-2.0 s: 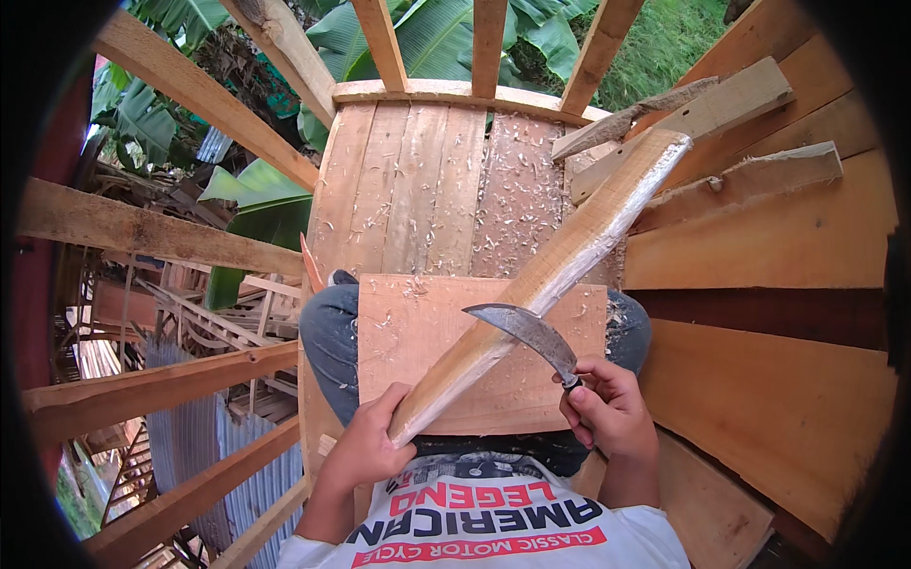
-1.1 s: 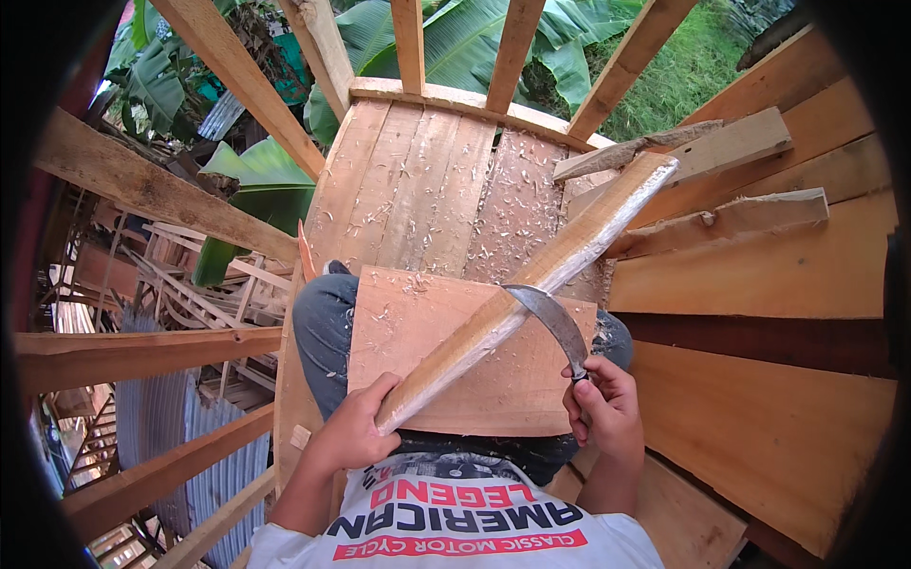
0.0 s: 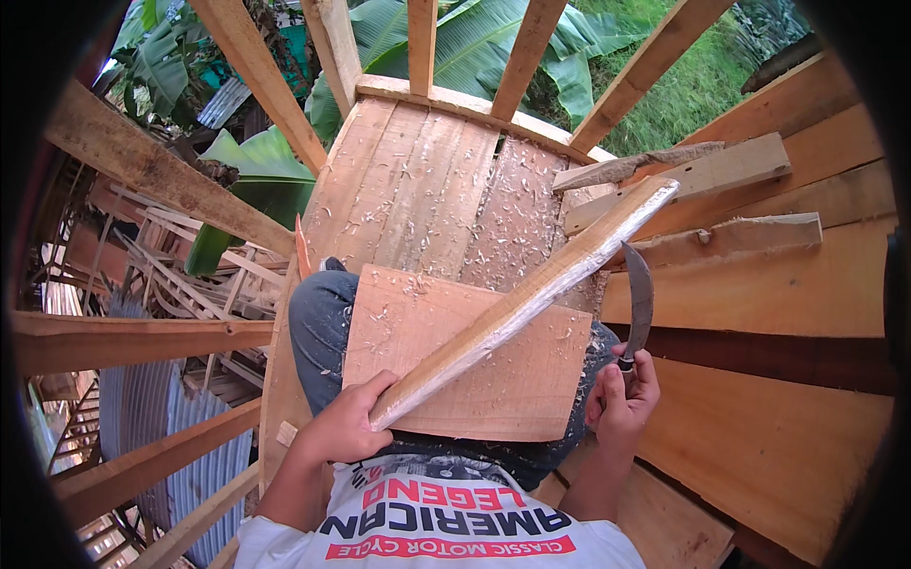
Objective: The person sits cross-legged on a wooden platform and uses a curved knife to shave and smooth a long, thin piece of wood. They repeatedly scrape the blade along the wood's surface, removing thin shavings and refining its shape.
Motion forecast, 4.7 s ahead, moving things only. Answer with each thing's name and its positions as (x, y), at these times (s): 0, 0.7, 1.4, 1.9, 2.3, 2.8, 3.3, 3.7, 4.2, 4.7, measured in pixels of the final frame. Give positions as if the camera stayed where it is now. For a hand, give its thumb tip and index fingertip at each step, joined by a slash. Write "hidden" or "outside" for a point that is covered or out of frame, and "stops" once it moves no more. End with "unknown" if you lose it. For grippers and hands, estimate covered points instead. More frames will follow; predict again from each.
curved knife: (641, 302) (577, 316) (548, 327) (522, 343) (567, 313) (572, 313) (546, 332) (545, 334) (516, 338) (536, 321)
right hand: (608, 366)/(612, 349) (565, 368)/(570, 350) (547, 392)/(540, 378) (541, 400)/(531, 386) (566, 376)/(557, 361) (577, 371)/(567, 359) (556, 384)/(546, 370) (565, 383)/(550, 373) (553, 376)/(536, 370) (567, 358)/(557, 347)

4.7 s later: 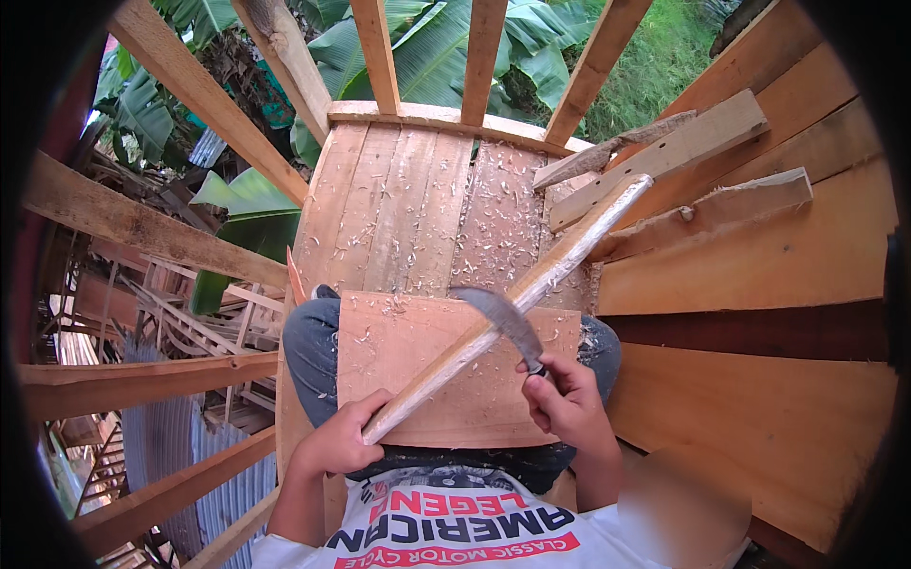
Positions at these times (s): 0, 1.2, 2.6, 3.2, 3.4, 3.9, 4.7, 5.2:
long thin wooden stick: (515, 303) (527, 314) (545, 266) (552, 292) (553, 294) (554, 298) (546, 300) (570, 330)
curved knife: (514, 324) (533, 344) (534, 378) (514, 386) (539, 352) (502, 416) (498, 412) (658, 314)
left hand: (377, 447)/(396, 413) (388, 476)/(418, 448) (465, 467)/(487, 423) (461, 470)/(479, 424) (459, 483)/(485, 439) (445, 482)/(466, 428) (448, 486)/(465, 441) (435, 505)/(458, 463)
right hand: (550, 359)/(539, 348) (513, 393)/(514, 387) (518, 398)/(514, 410) (502, 401)/(561, 384) (527, 369)/(575, 374) (490, 430)/(547, 411) (487, 426)/(542, 412) (593, 353)/(619, 374)

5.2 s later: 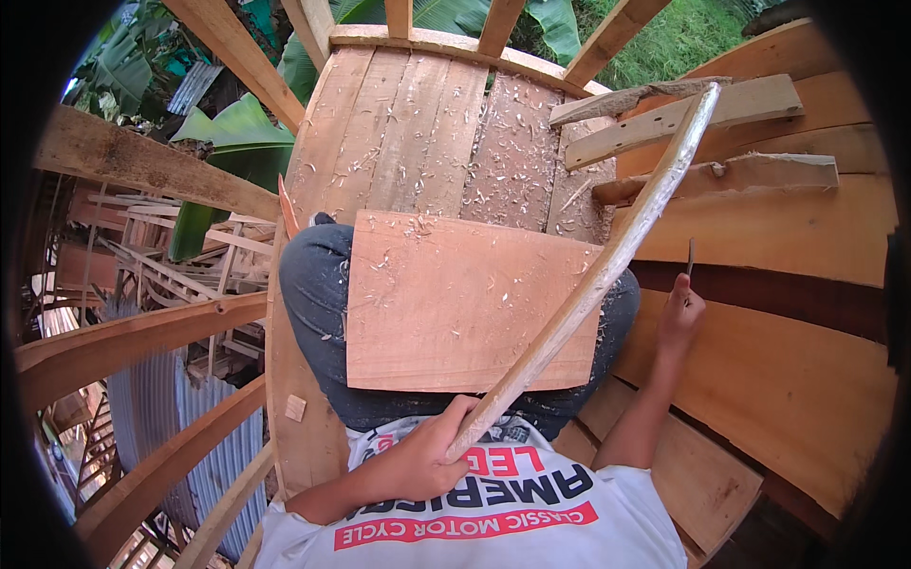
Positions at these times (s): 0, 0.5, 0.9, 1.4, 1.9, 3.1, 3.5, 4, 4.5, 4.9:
long thin wooden stick: (609, 267) (571, 238) (561, 241) (575, 252) (603, 231) (551, 274) (596, 272) (611, 269) (591, 268) (603, 328)
curved knife: (690, 263) (538, 334) (503, 356) (561, 337) (532, 372) (594, 333) (587, 331) (585, 346) (537, 368) (678, 294)
left hand: (462, 457)/(486, 408) (459, 430)/(469, 374) (455, 445)/(475, 393) (464, 451)/(470, 398) (491, 417)/(486, 365) (467, 457)/(466, 407) (505, 428)/(475, 375) (516, 415)/(487, 369) (521, 440)/(494, 384) (507, 478)/(491, 434)
right hand: (629, 294)/(644, 320) (540, 332)/(591, 325) (520, 357)/(568, 346) (558, 353)/(578, 357) (537, 394)/(561, 379) (600, 349)/(590, 353) (532, 367)/(526, 338) (552, 375)/(536, 368) (539, 384)/(576, 368) (671, 303)/(655, 324)

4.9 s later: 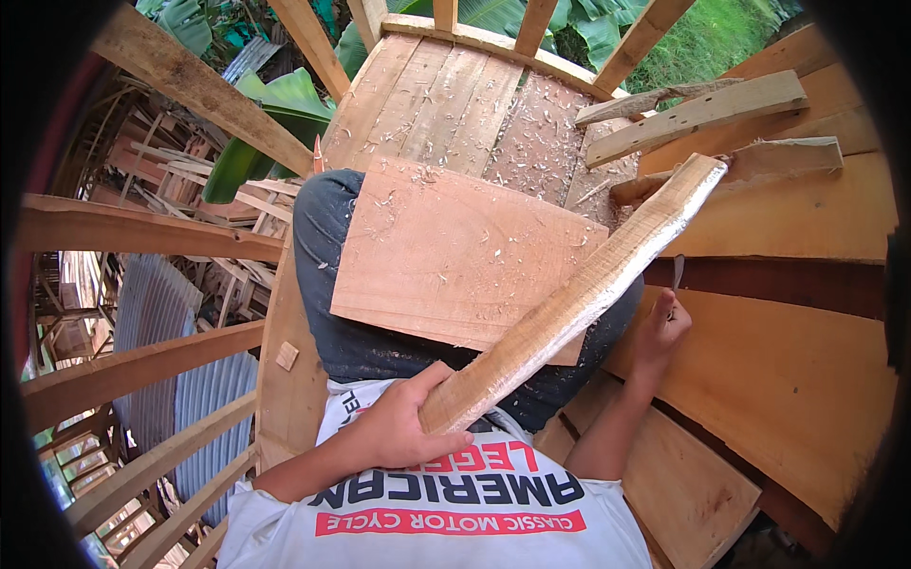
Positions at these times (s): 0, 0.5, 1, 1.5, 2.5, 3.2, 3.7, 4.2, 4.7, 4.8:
long thin wooden stick: (591, 292) (554, 231) (555, 248) (558, 244) (543, 238) (537, 215) (550, 209) (558, 204) (585, 190) (589, 197)
curved knife: (678, 276) (496, 350) (551, 302) (527, 330) (496, 321) (499, 313) (583, 300) (549, 266) (502, 305) (509, 308)
left hand: (469, 439)/(462, 390) (465, 404)/(466, 352) (457, 410)/(465, 354) (453, 405)/(468, 360) (433, 369)/(463, 379) (385, 346)/(436, 371) (381, 339)/(435, 369) (435, 362)/(460, 337) (466, 365)/(481, 323) (468, 371)/(483, 326)
right hand: (668, 278)/(654, 312) (488, 361)/(545, 350) (546, 302)/(591, 315) (518, 338)/(566, 342) (503, 331)/(551, 335) (496, 322)/(508, 332) (488, 314)/(479, 287) (493, 278)/(492, 273) (499, 316)/(563, 326) (509, 315)/(574, 327)

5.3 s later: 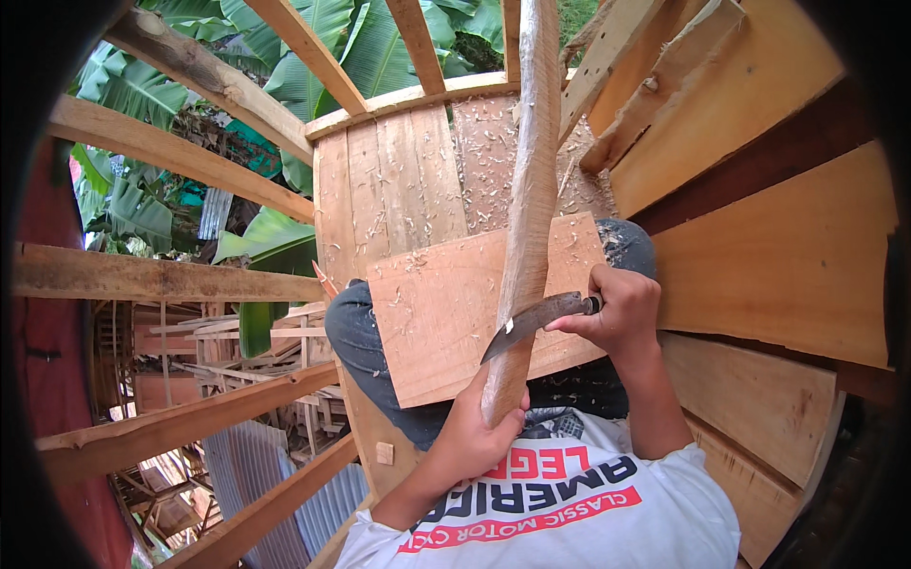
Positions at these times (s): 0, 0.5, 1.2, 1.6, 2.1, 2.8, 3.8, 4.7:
long thin wooden stick: (532, 202) (484, 205) (474, 192) (510, 191) (538, 191) (529, 198) (550, 199) (564, 202)
curved knife: (538, 316) (509, 308) (480, 318) (491, 320) (516, 313) (622, 215) (519, 344) (529, 324)
left hand: (520, 413)/(520, 376) (500, 394)/(493, 370) (496, 399)/(490, 352) (508, 402)/(508, 357) (515, 400)/(521, 357) (518, 412)/(531, 353) (521, 413)/(537, 364) (524, 420)/(540, 368)
right hand: (539, 331)/(609, 305) (511, 324)/(579, 301) (526, 367)/(521, 368) (535, 371)/(528, 367) (565, 352)/(557, 341) (624, 296)/(615, 268) (590, 368)/(572, 350) (585, 367)/(569, 355)

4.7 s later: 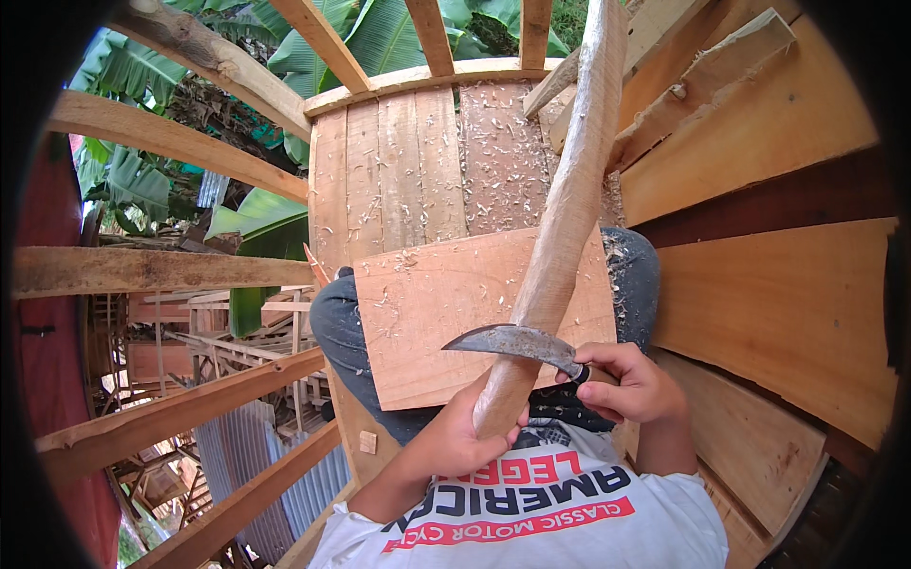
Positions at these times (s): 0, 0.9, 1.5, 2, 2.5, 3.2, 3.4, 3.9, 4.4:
long thin wooden stick: (574, 211) (573, 215) (577, 216) (574, 218) (555, 215) (575, 212) (571, 219) (527, 207) (544, 216)
curved knife: (522, 341) (529, 335) (538, 327) (535, 339) (590, 252) (534, 335) (631, 234) (561, 289) (529, 344)
left hand: (507, 438)/(529, 385) (513, 438)/(534, 390) (516, 438)/(535, 395) (511, 442)/(535, 391) (504, 436)/(525, 385) (507, 418)/(522, 365) (503, 429)/(521, 378) (471, 418)/(469, 360) (472, 408)/(456, 354)
right hand: (576, 394)/(560, 377) (580, 392)/(563, 375) (591, 381)/(576, 359) (597, 383)/(578, 358) (607, 353)/(593, 328) (595, 383)/(582, 355) (649, 322)/(640, 286) (572, 363)/(578, 343) (545, 361)/(577, 358)

